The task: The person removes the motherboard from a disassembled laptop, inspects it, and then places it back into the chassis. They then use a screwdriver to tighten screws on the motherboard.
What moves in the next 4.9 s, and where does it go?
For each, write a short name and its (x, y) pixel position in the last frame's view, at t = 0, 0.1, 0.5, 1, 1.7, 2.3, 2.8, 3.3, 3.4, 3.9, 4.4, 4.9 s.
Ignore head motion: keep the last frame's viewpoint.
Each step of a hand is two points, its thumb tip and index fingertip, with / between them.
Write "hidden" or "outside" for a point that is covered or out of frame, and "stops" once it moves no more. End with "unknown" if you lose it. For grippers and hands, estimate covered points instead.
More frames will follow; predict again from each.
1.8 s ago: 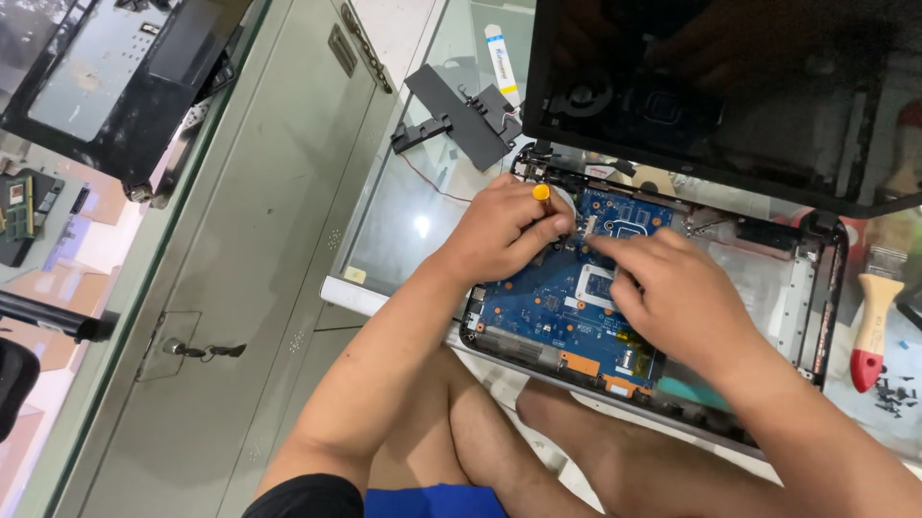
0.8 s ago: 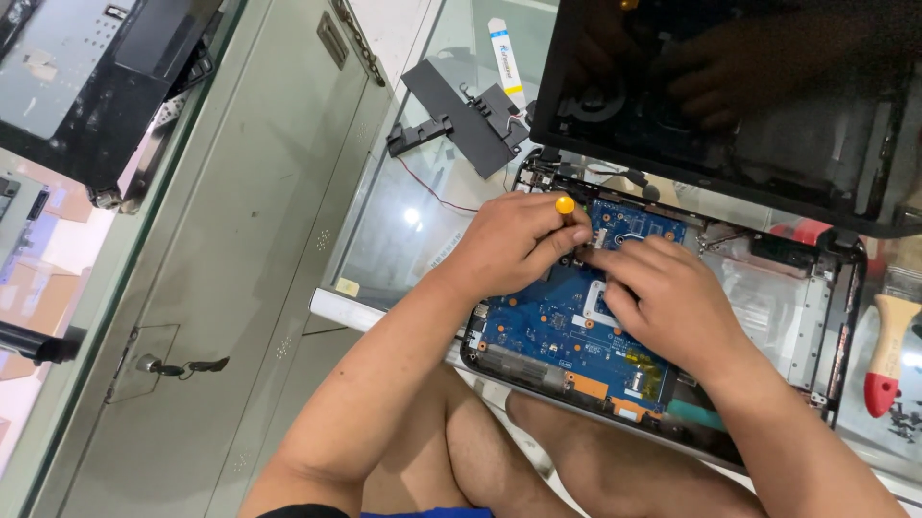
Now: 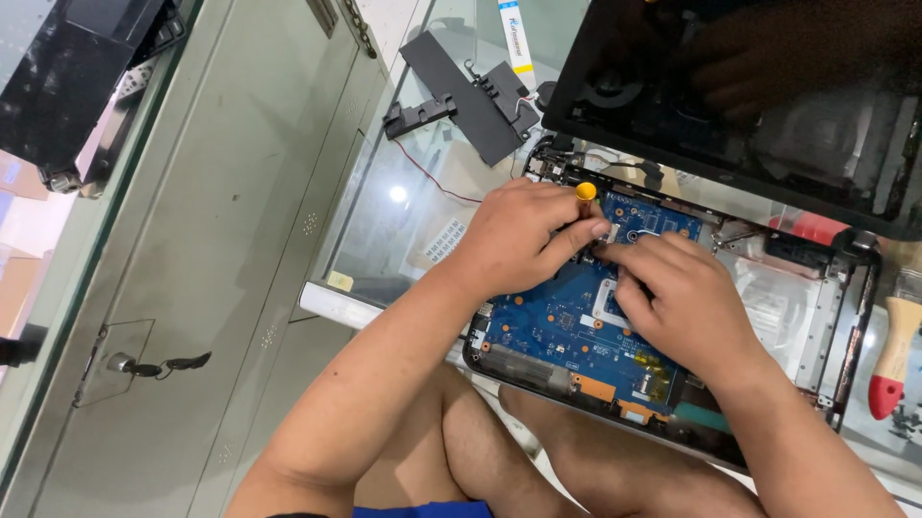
small orange precision screwdriver: (588, 210) (587, 211) (575, 199) (563, 186) (583, 207) (584, 216) (542, 180) (486, 171) (496, 176) (522, 191) stops
left hand: (603, 222)/(574, 239) (604, 223)/(571, 239) (593, 211)/(578, 228) (583, 201)/(574, 215) (595, 221)/(574, 233) (597, 222)/(558, 239) (539, 192)/(551, 198) (488, 179)/(481, 187) (494, 188)/(488, 192) (513, 192)/(503, 202) (516, 187)/(503, 200) (523, 192)/(511, 201)
right hand: (623, 267)/(600, 255) (622, 266)/(599, 254) (618, 277)/(584, 252) (620, 274)/(596, 253) (619, 272)/(596, 248) (616, 269)/(596, 245) (617, 276)/(596, 248) (619, 276)/(600, 236) (619, 276)/(597, 238) (618, 269)/(589, 238) (612, 280)/(579, 262) (616, 273)/(588, 254)

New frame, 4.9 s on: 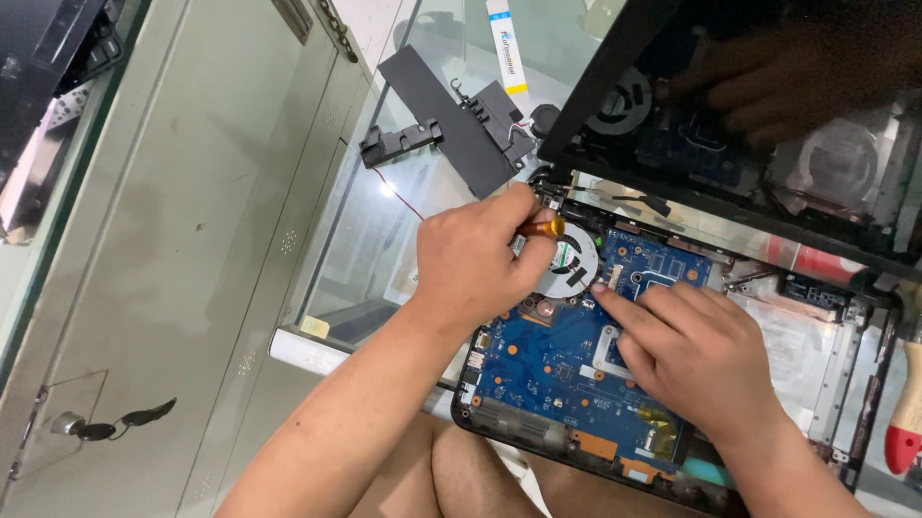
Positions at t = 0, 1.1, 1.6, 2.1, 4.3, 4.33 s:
small orange precision screwdriver: (540, 229) (575, 386) (565, 373) (553, 367) (555, 354) (555, 354)
left hand: (534, 227)/(522, 238) (602, 364)/(596, 351) (595, 359)/(594, 336) (583, 352)/(588, 338) (587, 350)/(594, 326) (587, 351)/(594, 326)
right hand: (634, 313)/(603, 291) (639, 323)/(621, 293) (638, 327)/(613, 294) stops

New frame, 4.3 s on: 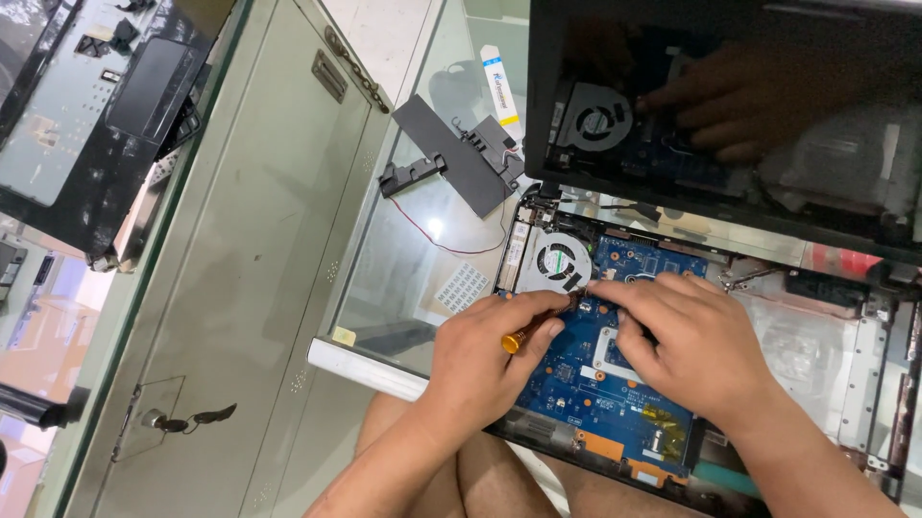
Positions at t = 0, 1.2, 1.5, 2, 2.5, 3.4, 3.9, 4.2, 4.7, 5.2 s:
small orange precision screwdriver: (530, 328) (534, 344) (535, 341) (528, 328) (523, 325) (514, 315) (528, 327) (536, 326) (550, 261) (578, 223)
left hand: (556, 323)/(566, 304) (560, 331)/(570, 317) (560, 330)/(569, 313) (552, 321)/(565, 301) (545, 318)/(557, 304) (530, 308)/(547, 294) (549, 323)/(557, 305) (555, 325)/(560, 306) (569, 260)/(580, 266) (601, 224)/(577, 247)
right hand: (626, 315)/(596, 288) (627, 312)/(596, 292) (627, 311)/(596, 288) (627, 315)/(588, 294) (622, 312)/(586, 288) (620, 319)/(589, 289) (616, 317)/(594, 292) (618, 317)/(593, 289) (654, 321)/(630, 297) (863, 415)/(869, 380)

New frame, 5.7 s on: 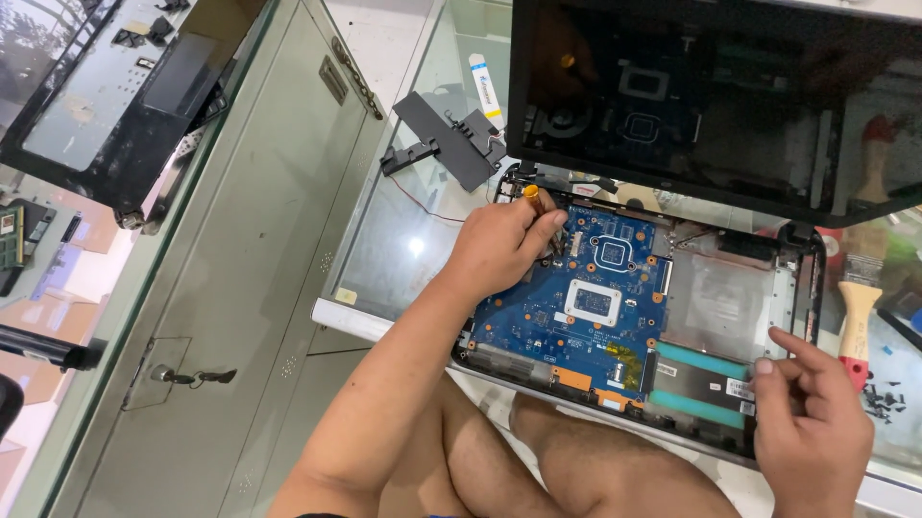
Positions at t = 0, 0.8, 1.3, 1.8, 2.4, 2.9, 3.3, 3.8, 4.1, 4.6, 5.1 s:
small orange precision screwdriver: (543, 214) (444, 298) (444, 296) (440, 291) (439, 283) (447, 274) (452, 282) (453, 279) stops
left hand: (559, 216)/(530, 239) (439, 286)/(462, 293) (439, 282)/(466, 290) (433, 278)/(461, 286) (435, 273)/(458, 273) (442, 266)/(460, 262) (466, 273)/(473, 273) (469, 269)/(478, 268) (470, 268)/(479, 265) stops
right hand: (770, 366)/(779, 336) (673, 284)/(671, 267) (596, 231)/(597, 219) (550, 259)/(545, 251) (515, 252)/(504, 253) (513, 259)/(506, 259) (511, 257)/(501, 260) stops

